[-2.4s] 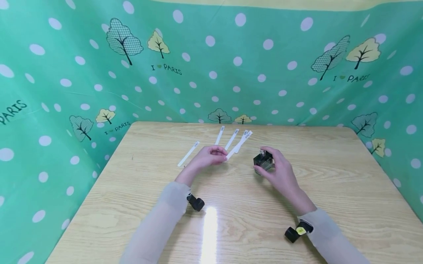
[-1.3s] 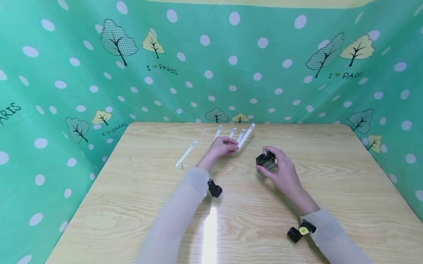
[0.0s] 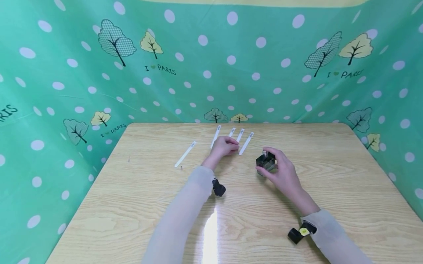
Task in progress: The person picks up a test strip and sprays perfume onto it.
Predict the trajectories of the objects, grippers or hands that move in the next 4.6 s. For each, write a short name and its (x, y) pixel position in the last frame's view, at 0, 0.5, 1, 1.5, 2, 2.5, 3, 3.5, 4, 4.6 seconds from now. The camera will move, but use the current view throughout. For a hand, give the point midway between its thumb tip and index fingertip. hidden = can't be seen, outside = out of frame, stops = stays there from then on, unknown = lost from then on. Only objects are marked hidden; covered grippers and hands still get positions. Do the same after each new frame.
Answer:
left hand: (237, 146) (234, 144) (224, 145) (205, 147) (185, 149) (174, 156) (173, 162) stops

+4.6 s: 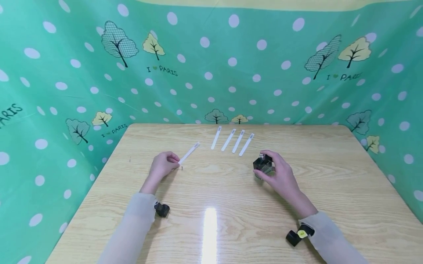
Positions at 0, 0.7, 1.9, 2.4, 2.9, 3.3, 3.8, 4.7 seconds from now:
white paper test strip: (189, 153) (192, 148) (215, 148) (224, 151) (231, 153) (233, 153) (235, 148) (250, 141)
dark glass perfume bottle: (263, 166) (261, 164) (251, 158) (249, 157) (248, 158) (252, 158) (262, 160) (272, 165)
left hand: (175, 163) (179, 160) (201, 160) (210, 163) (216, 166) (218, 166) (222, 160) (241, 149)
right hand: (257, 162) (254, 160) (244, 155) (241, 153) (241, 154) (245, 153) (255, 156) (266, 160)

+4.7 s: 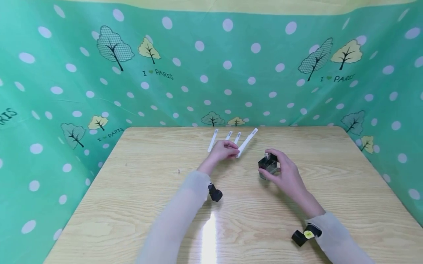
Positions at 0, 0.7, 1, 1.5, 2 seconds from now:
white paper test strip: (247, 142) (251, 146) (251, 150) stops
left hand: (237, 151) (242, 152) (241, 153) (231, 149) (218, 148)
right hand: (262, 161) (263, 162) (263, 162) (264, 155) (265, 152)

